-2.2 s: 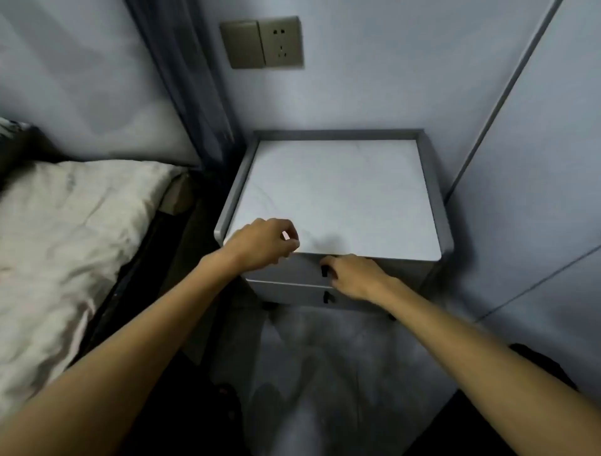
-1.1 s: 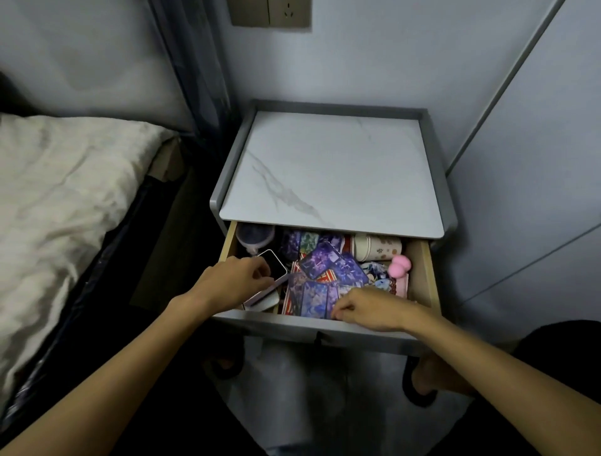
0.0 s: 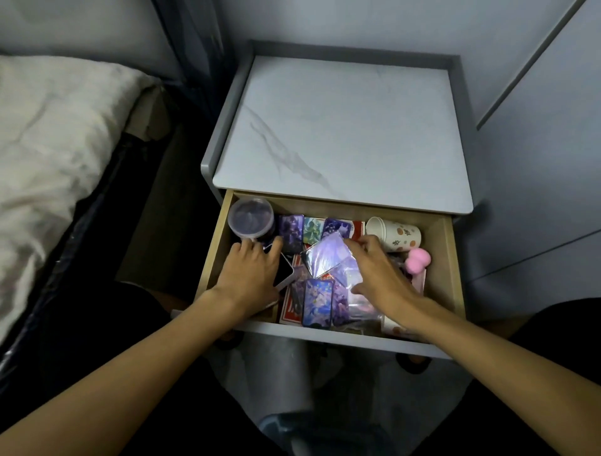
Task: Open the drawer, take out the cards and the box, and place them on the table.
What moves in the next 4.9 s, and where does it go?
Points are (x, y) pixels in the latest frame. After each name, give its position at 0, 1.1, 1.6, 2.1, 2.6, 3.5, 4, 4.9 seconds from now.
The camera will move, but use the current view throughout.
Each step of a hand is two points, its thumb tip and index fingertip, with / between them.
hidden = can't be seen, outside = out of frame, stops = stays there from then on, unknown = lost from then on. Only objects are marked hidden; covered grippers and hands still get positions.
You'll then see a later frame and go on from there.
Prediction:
white box with black interior: (280, 273) (276, 267) (281, 271) (286, 289) (284, 294) (271, 224) (292, 141) (280, 80)
light blue character card: (317, 302) (317, 302) (317, 302) (317, 302) (325, 309) (313, 213) (315, 154) (310, 157)
violet character card: (326, 254) (312, 263) (316, 267) (350, 250) (338, 281) (350, 197) (342, 136) (342, 140)
small stack of character cards: (347, 273) (338, 280) (343, 282) (372, 269) (361, 305) (374, 227) (365, 155) (374, 161)
left hand: (286, 286)/(277, 234) (290, 280)/(292, 238) (296, 294)/(293, 245) (297, 315)/(318, 258) (310, 319)/(318, 270) (298, 233)/(295, 213) (323, 141)/(313, 137) (298, 94)/(277, 69)
right hand: (355, 291)/(344, 236) (326, 270)/(331, 256) (330, 274)/(331, 247) (362, 260)/(364, 246) (351, 293)/(351, 271) (369, 215)/(366, 198) (369, 149)/(365, 142) (305, 123)/(310, 100)

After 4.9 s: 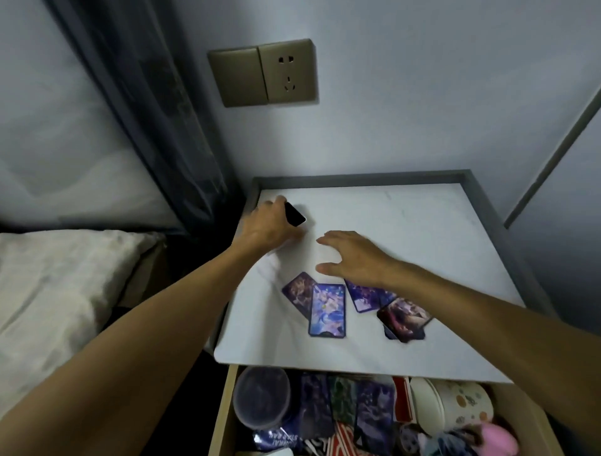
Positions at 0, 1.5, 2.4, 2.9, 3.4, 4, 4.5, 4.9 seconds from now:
light blue character card: (328, 310) (328, 310) (328, 310) (328, 310) (328, 310) (334, 324) (340, 330) (335, 328)
small stack of character cards: (405, 318) (405, 318) (405, 318) (405, 318) (405, 318) (391, 306) (406, 310) (406, 310)
purple character card: hidden outside (400, 414) (436, 322) (416, 244) (439, 273) stops
dark purple and white character card: (375, 414) (375, 414) (383, 446) (391, 347) (387, 235) stops
indigo character card: (316, 406) (313, 388) hidden hidden (277, 273) (257, 276) stops
paper cup with orange dots: (452, 404) (452, 404) (452, 404) (452, 404) (452, 404) (452, 404) (452, 404) (464, 416)
left hand: (306, 230)/(283, 207) (338, 430)/(347, 381) (323, 426)/(342, 382) (294, 335)/(311, 305) (304, 307)/(297, 264) (320, 328)/(304, 272) (340, 327)/(336, 294) outside/(465, 405)
right hand: (317, 266)/(319, 236) outside/(373, 452) (395, 416)/(403, 411) (441, 325)/(439, 317) (437, 250)/(426, 255) (380, 325)/(380, 286) (430, 367)/(415, 347) outside

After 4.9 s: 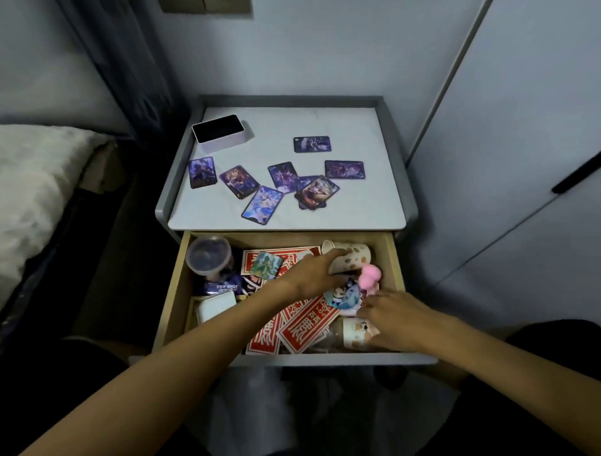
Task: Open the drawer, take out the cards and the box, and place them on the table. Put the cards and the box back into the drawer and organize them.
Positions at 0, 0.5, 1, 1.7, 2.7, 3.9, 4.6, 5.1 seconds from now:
paper cup with orange dots: (347, 256) (339, 267) (311, 237) (241, 97) (226, 97) stops
paper cup with cartoon print: (362, 334) (363, 335) (358, 303) (323, 109) (316, 105) (352, 103) stops
left hand: (348, 278)/(348, 249) (342, 250)/(344, 251) (295, 226)/(296, 223) (225, 90)/(230, 80) (247, 130)/(236, 101) (239, 272)/(244, 258) (219, 319)/(246, 287) (218, 327)/(254, 288)
right hand: (361, 334)/(350, 309) (368, 346)/(353, 324) (359, 318)/(347, 288) (324, 121)/(327, 92) (320, 116)/(317, 90) (277, 283)/(266, 275) (283, 306)/(274, 270) (300, 300)/(303, 249)

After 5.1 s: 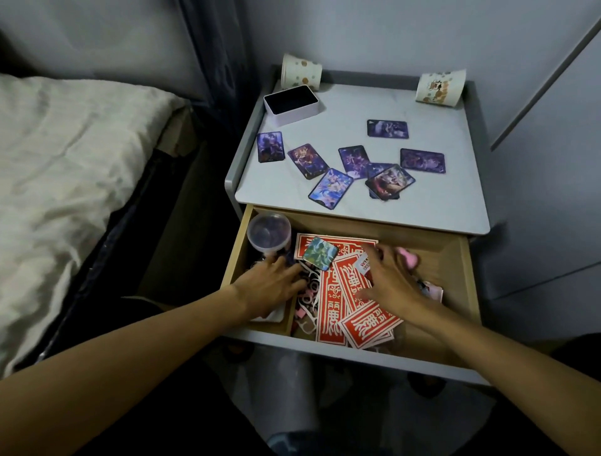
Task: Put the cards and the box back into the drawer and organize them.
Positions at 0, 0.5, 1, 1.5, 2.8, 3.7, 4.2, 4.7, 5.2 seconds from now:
purple and orange character card: (308, 161) (308, 161) (308, 161) (308, 161) (308, 161) (308, 161) (308, 161) (308, 161) (289, 160)
violet character card: (355, 161) (355, 161) (355, 161) (355, 161) (355, 161) (355, 161) (355, 161) (355, 161) (314, 155)
small stack of character cards: (390, 181) (390, 181) (390, 181) (390, 181) (390, 181) (390, 181) (390, 181) (392, 191) (352, 183)
purple character card: (423, 161) (423, 161) (423, 161) (423, 161) (423, 161) (423, 161) (423, 161) (411, 158) (371, 157)
green picture card: (320, 253) (320, 253) (336, 251) (357, 250) hidden (437, 112) stops
silver tin lid: (269, 312) (269, 308) (272, 297) (296, 269) (346, 114) (342, 121) (348, 111) (335, 115) (335, 115)
wooden tray: (277, 322) (271, 322) (273, 315) (308, 284) (367, 120) (383, 98) (420, 104) (458, 151) (437, 184)
small red and white packet: (364, 264) (369, 255) (312, 251) (375, 232) hidden hidden hidden (446, 128) (446, 128)
left hand: (271, 306)/(310, 273) (278, 292)/(297, 272) (285, 280)/(300, 266) (300, 253)/(306, 243) (334, 111)/(333, 109) (326, 125)/(322, 103) (355, 127)/(363, 112) (425, 186)/(428, 158) (369, 180)/(372, 152)
right hand: (355, 292)/(365, 240) (359, 265)/(366, 246) (310, 264)/(321, 244) (367, 238)/(369, 230) (402, 95)/(401, 114) (405, 106)/(401, 94) (452, 115)/(435, 110) (505, 157)/(481, 153) (462, 186)/(468, 184)

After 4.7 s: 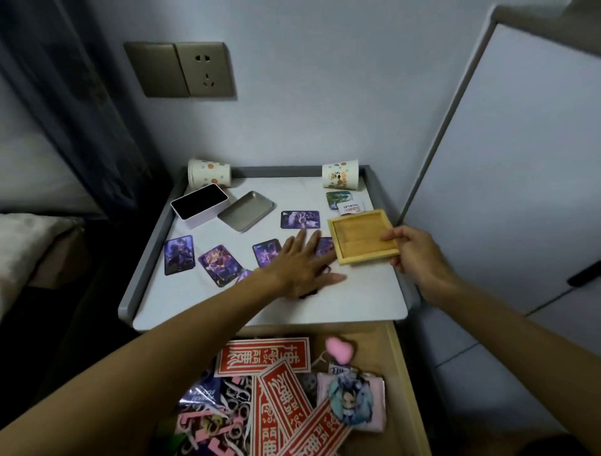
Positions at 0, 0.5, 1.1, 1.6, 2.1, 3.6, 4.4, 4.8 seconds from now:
purple and orange character card: (221, 265) (196, 270) (180, 265) (180, 255) stops
violet character card: (268, 252) (223, 260) (232, 260) (222, 250) stops
small stack of character cards: (310, 285) (266, 286) (247, 284) (240, 279) stops
purple character card: (324, 246) (281, 255) (271, 256) (282, 280) (287, 281) stops
dark purple and white character card: (300, 219) (300, 219) (295, 220) (298, 243) stops
wooden tray: (362, 237) (352, 271) (363, 268) stops
bunch of red paper banners: (284, 400) (284, 400) (284, 400) (284, 400) (284, 400) (276, 379) (260, 383) (253, 377)
pink tissue pack: (355, 402) (355, 402) (355, 402) (355, 402) (355, 402) (355, 402) (349, 414) (344, 425)
round blue anime badge: (350, 399) (350, 399) (350, 399) (350, 399) (350, 399) (350, 399) (377, 452) (372, 447)
left hand: (340, 276)/(340, 244) (279, 284)/(283, 248) (242, 285)/(232, 251) (230, 278)/(231, 242) (269, 385)/(278, 347) (258, 386)/(259, 374) (248, 391)/(241, 377) (243, 393)/(241, 380)
right hand: (402, 240)/(382, 239) (372, 273)/(378, 268) (290, 232)/(295, 210) (295, 268)/(292, 237) (319, 442)/(287, 390) (291, 380)/(290, 371) outside/(342, 372) outside/(340, 386)

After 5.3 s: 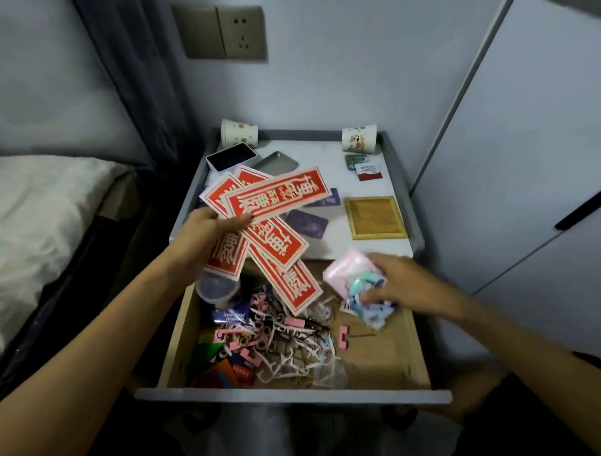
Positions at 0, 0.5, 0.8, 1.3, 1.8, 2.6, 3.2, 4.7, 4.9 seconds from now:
bunch of red paper banners: (263, 224) (264, 171) (272, 175) (285, 171) (289, 155) (301, 150) (289, 149) (284, 159) (284, 159)
pink tissue pack: (349, 275) (353, 165) (351, 183) stops
round blue anime badge: (369, 296) (367, 172) (369, 182) stops
round clear plastic container: (218, 288) (218, 288) (218, 288) (218, 288) (218, 288) (218, 288) (218, 288) (208, 281) (213, 284)
dark blue foil packet: (231, 313) (231, 313) (231, 313) (231, 313) (231, 313) (231, 313) (231, 313) (237, 298) (251, 306)
left hand: (252, 221)/(250, 219) (255, 156)/(246, 157) (265, 161)/(260, 162) (279, 157)/(276, 160) (278, 141)/(272, 146) (291, 149)/(291, 146) (283, 151)/(283, 157) (220, 301)/(204, 261) (218, 309)/(214, 264)
right hand: (359, 301)/(353, 272) (360, 171)/(356, 148) (361, 184)/(351, 167) (312, 143)/(330, 145) (296, 148)/(299, 157) (305, 143)/(302, 142) (299, 167)/(298, 149) (242, 286)/(242, 290) (260, 285)/(264, 294)

